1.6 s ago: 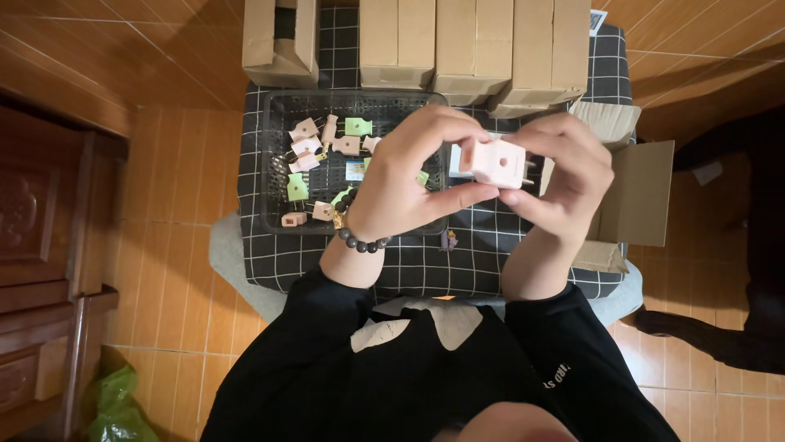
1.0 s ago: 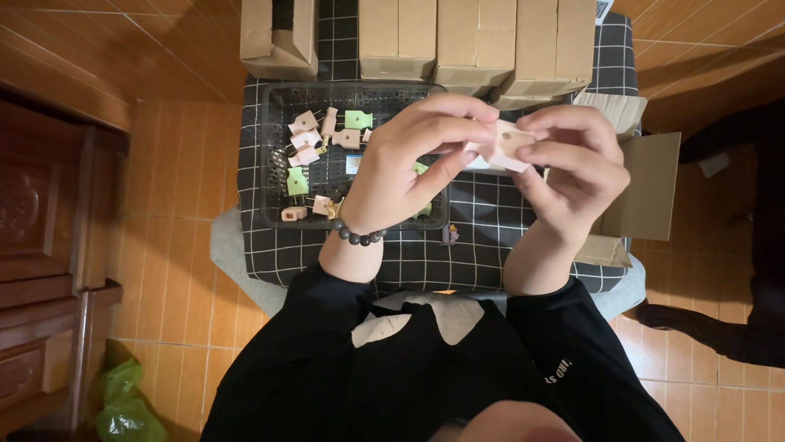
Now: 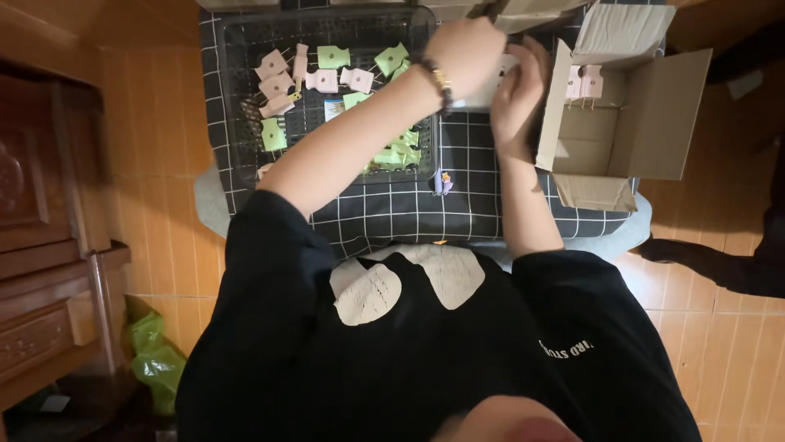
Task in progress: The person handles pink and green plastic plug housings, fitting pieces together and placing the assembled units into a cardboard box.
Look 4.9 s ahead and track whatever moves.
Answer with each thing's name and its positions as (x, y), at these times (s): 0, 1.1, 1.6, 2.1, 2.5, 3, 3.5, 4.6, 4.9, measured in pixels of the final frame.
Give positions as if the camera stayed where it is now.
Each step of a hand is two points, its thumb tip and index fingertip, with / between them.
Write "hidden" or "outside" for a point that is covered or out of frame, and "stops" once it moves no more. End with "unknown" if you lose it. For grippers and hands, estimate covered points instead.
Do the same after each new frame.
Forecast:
pink plastic plug: hidden hidden hidden (509, 55) (454, 111) (637, 91) (615, 92) (601, 105) (601, 105)
right hand: (514, 76)/(504, 56) (524, 59)/(526, 43) (535, 72)/(537, 56) (526, 73)/(524, 52) (491, 126)/(489, 97) (630, 110)/(638, 106) (623, 114)/(617, 109) (419, 190)/(415, 186) (420, 193)/(416, 187)

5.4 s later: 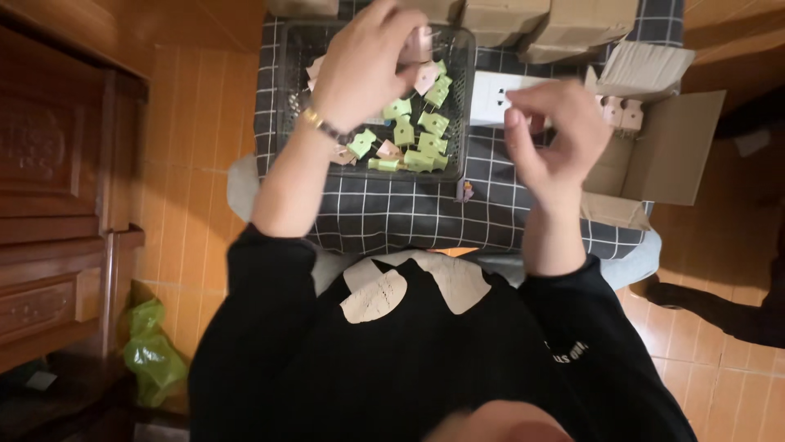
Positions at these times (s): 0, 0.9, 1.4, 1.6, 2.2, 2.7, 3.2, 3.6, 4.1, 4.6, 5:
pink plastic plug: (417, 45) (520, 88) (520, 86) (522, 81) (522, 83) (519, 90) (505, 86) (517, 85) (538, 79) (526, 81) (528, 79)
left hand: (413, 73)/(415, 41) (501, 100)/(501, 83) (513, 97)/(526, 51) (505, 88)/(519, 44) (497, 91)/(506, 49) (505, 97)/(514, 51) (505, 117)/(504, 59) (512, 111)/(513, 58) (509, 101)/(509, 56) (504, 82)/(503, 59) (516, 95)/(521, 47)
right hand: (512, 112)/(503, 114) (537, 113)/(574, 45) (504, 120)/(533, 91) (516, 120)/(548, 87) (532, 115)/(558, 76) (514, 127)/(540, 97) (519, 91)/(521, 61) (527, 89)/(533, 61) (556, 99)/(567, 68) (539, 103)/(554, 90) (546, 76)/(548, 43)

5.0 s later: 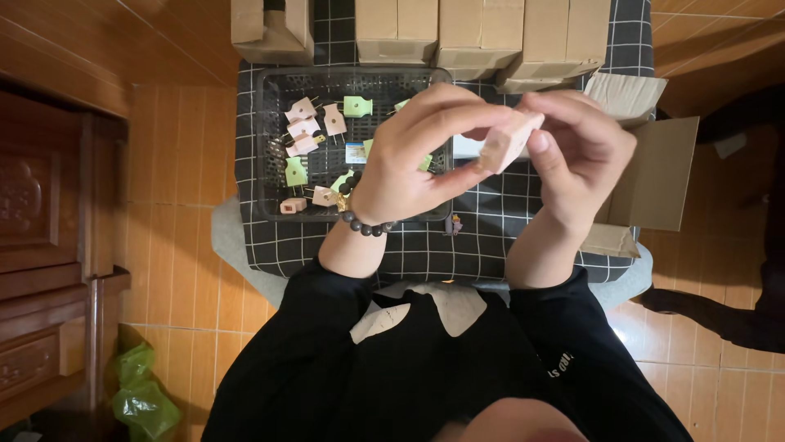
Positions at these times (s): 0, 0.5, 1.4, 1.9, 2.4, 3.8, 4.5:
left hand: (498, 157)/(499, 117) (507, 160)/(513, 124) (488, 175)/(481, 115) (491, 156)/(498, 115) (491, 171)/(491, 119) (492, 175)/(485, 114) (469, 140)/(484, 137)
right hand: (527, 136)/(526, 103) (522, 138)/(507, 96) (512, 178)/(518, 122) (494, 176)/(527, 132) (507, 170)/(530, 120) (522, 168)/(524, 130) (508, 160)/(524, 143)

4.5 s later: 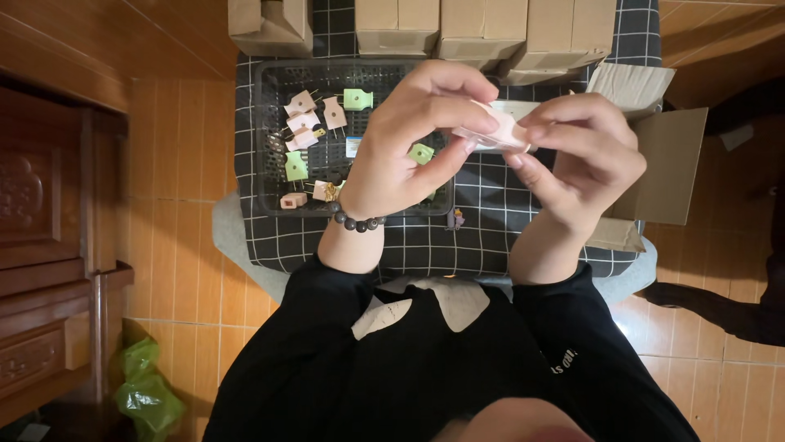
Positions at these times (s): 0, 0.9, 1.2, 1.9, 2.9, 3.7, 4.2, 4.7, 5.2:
pink plastic plug: (495, 128) (481, 134) (482, 143) (476, 143) (502, 104) (519, 106) (478, 108) (491, 113) (503, 117)
left hand: (469, 133)/(485, 129) (482, 141)/(492, 108) (491, 180)/(481, 113) (490, 177)/(475, 122) (498, 115)/(493, 117) (513, 122)/(510, 111) (477, 118)/(485, 111) (500, 99)/(489, 104) (497, 117)/(491, 117)
right hand: (510, 152)/(526, 135) (503, 157)/(519, 103) (502, 168)/(508, 121) (491, 167)/(493, 123) (529, 119)/(529, 97) (532, 112)/(526, 99) (531, 112)/(526, 98) (529, 114)/(524, 101) (512, 121)/(511, 109)

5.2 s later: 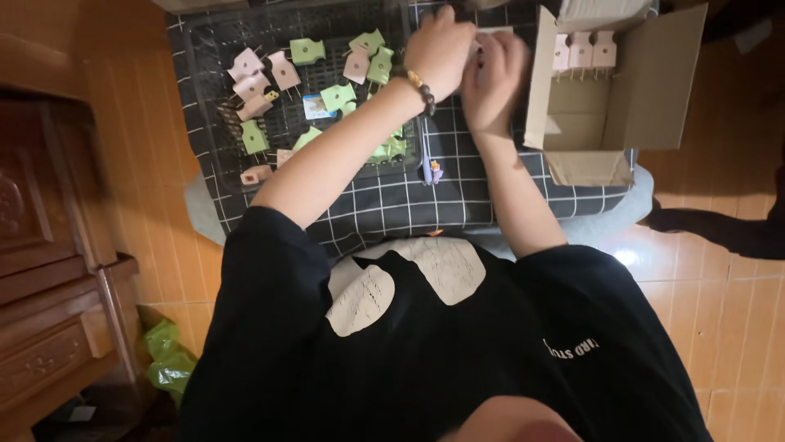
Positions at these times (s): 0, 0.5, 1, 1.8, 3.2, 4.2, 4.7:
pink plastic plug: (473, 49) (449, 80) (606, 92) hidden hidden hidden hidden
pink plastic plug: (356, 66) (356, 66) (356, 66) (356, 66) (447, 94) (447, 83) (447, 79)
left hand: (467, 50)/(461, 51) (459, 99)/(465, 47) (398, 198)/(398, 168) (338, 182)/(336, 165) (418, 140)/(404, 103) (408, 89)/(400, 47) (410, 120)/(392, 47)
right hand: (482, 53)/(479, 39) (488, 106)/(453, 71) (591, 102)/(618, 86) (546, 131)/(542, 116) (431, 136)/(452, 83) (419, 124)/(437, 68) (446, 123)/(462, 51)

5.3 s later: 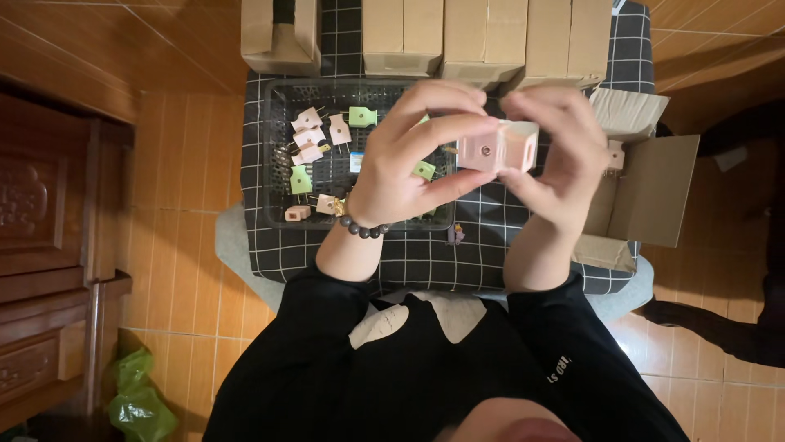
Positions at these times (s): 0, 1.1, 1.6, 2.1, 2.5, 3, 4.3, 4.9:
left hand: (486, 171)/(486, 125) (482, 161)/(471, 104) (483, 160)/(480, 123) (482, 182)/(472, 124) (464, 151)/(470, 126) (459, 152)/(470, 130) (489, 172)/(489, 125) (495, 182)/(484, 112)
right hand: (497, 167)/(508, 105) (507, 163)/(518, 130) (501, 143)/(508, 96) (500, 178)/(506, 127) (496, 165)/(515, 120) (497, 166)/(515, 118) (500, 170)/(523, 116) (512, 169)/(519, 132)

